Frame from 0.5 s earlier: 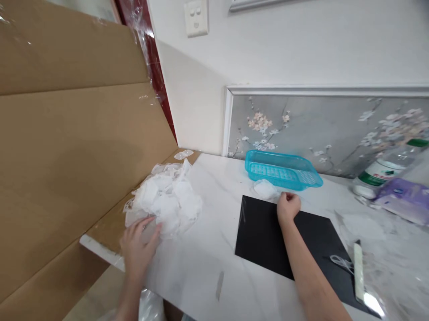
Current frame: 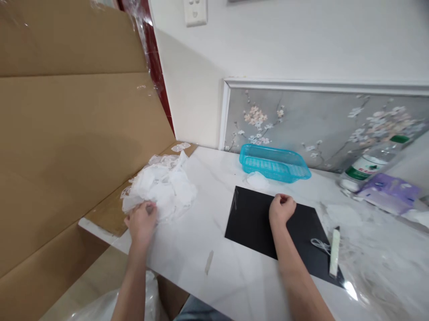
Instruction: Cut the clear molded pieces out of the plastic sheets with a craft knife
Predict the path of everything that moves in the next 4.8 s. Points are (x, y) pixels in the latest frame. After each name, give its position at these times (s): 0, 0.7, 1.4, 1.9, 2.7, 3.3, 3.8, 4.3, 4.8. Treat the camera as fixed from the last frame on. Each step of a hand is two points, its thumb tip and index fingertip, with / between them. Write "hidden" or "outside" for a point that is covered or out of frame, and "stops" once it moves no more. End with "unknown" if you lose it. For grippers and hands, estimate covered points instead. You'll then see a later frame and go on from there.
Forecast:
small clear molded plastic piece: hidden (242, 179) (252, 190) stops
rounded translucent white plastic piece: hidden hidden hidden hidden (161, 193) (161, 195) (152, 180) (141, 160) (227, 169)
left hand: (157, 206)/(155, 207) (240, 178)/(244, 183) (159, 196)/(158, 195) (156, 193)/(156, 197) (158, 189)/(157, 189) (158, 191)/(158, 187) unknown

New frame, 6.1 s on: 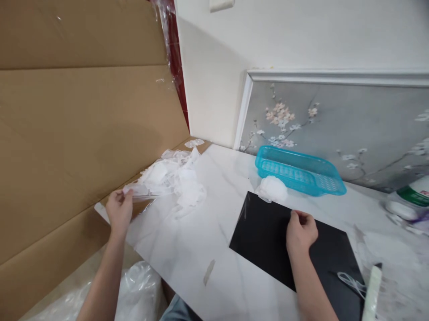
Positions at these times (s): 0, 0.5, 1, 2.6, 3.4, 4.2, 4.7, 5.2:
translucent plastic sheet with molded pieces: (149, 185) (116, 186) hidden (142, 121) (179, 142) (210, 153) (242, 221) (258, 263)
tangled pile of plastic sheets and strips: (174, 181) (173, 178) hidden (171, 182) (170, 182) (197, 178) stops
pale green craft knife: (372, 292) (372, 292) (372, 292) (372, 292) (372, 292) (372, 292) (372, 292) (373, 276)
left hand: (133, 189)/(129, 192) (90, 180)/(77, 179) unknown
right hand: (294, 213)/(294, 214) (293, 212)/(294, 213) (293, 212)/(294, 213) (292, 210)/(291, 212) (291, 209)/(291, 211) (254, 188)/(250, 194) (330, 266)/(322, 269) (354, 274)/(359, 273)

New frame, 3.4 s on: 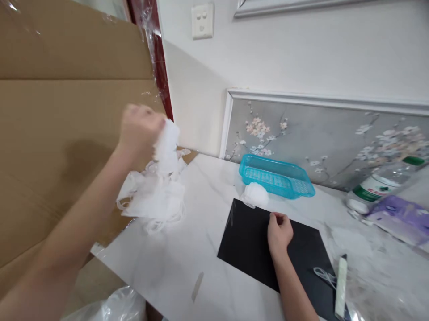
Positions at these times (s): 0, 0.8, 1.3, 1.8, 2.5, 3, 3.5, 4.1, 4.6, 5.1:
translucent plastic sheet with molded pieces: (166, 156) (195, 166) (226, 231) (244, 272) (242, 267) (262, 251) (258, 250) (257, 246) stops
tangled pile of plastic sheets and strips: (156, 196) (181, 191) stops
pale green craft knife: (341, 285) (341, 285) (341, 285) (350, 272) (360, 292) (364, 251) (325, 263) (285, 253) (279, 247) (260, 250)
right hand: (272, 215)/(272, 217) (236, 197)/(233, 204) (302, 264)/(296, 268) (325, 270)/(329, 269) (339, 286)/(344, 280) (335, 256)/(341, 254) (328, 281)/(308, 271) (278, 264)/(275, 247) (278, 257)/(272, 249) (261, 259)/(258, 259)

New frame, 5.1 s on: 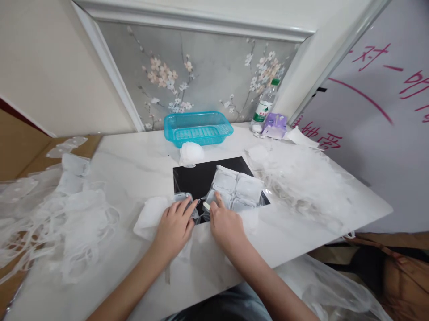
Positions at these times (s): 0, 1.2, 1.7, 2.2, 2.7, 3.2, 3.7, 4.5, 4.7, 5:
pale green craft knife: (208, 208) hidden (198, 198) (201, 190) (212, 199) (221, 209) (220, 220) (195, 215) (189, 215) (202, 214)
left hand: (189, 217)/(198, 201) (188, 218)/(196, 203) (191, 218)/(196, 203) (190, 219)/(195, 204) (188, 218)/(195, 203) (188, 216)/(194, 201) (182, 207)/(179, 210) stops

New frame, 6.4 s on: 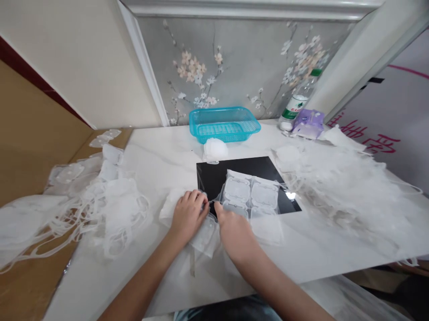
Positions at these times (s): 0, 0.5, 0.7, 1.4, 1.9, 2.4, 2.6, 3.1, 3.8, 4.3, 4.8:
translucent plastic sheet with molded pieces: (223, 208) (222, 208) (222, 208) (222, 207) (223, 203) (224, 197) stops
pale green craft knife: (217, 206) (220, 207) (219, 206) (221, 208) (234, 216) (240, 187) (235, 194) (229, 212) (227, 210) (221, 210) (222, 213)
left hand: (207, 203)/(206, 205) (206, 203)/(205, 206) (206, 203)/(205, 205) (198, 198)/(197, 201) (216, 225)/(215, 208) (207, 216)/(215, 204) (206, 216)/(216, 210) (214, 221)/(212, 216) (212, 220)/(218, 216) (207, 219)/(217, 218) (207, 219)/(215, 218)
right hand: (227, 218)/(218, 212) (229, 213)/(221, 212) (229, 214)/(220, 212) (226, 211)/(222, 210) (235, 222)/(235, 217) (239, 198)/(240, 195) (234, 200)/(238, 193) (242, 225)/(233, 222) (237, 217)/(234, 220) (235, 221)/(226, 218) (236, 224)/(227, 220)

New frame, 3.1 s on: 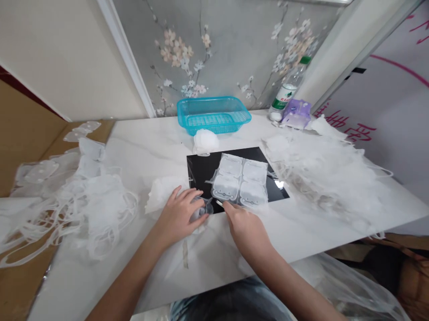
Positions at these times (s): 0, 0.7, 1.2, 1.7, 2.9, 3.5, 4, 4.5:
left hand: (206, 214)/(204, 209) (203, 213)/(210, 208) (198, 213)/(208, 211) stops
right hand: (233, 215)/(224, 214) (229, 208)/(226, 211) (226, 212)/(218, 210) (228, 215)/(219, 211) (226, 209)/(219, 209) (231, 212)/(219, 210) (226, 214)/(219, 213) (232, 211)/(221, 211)

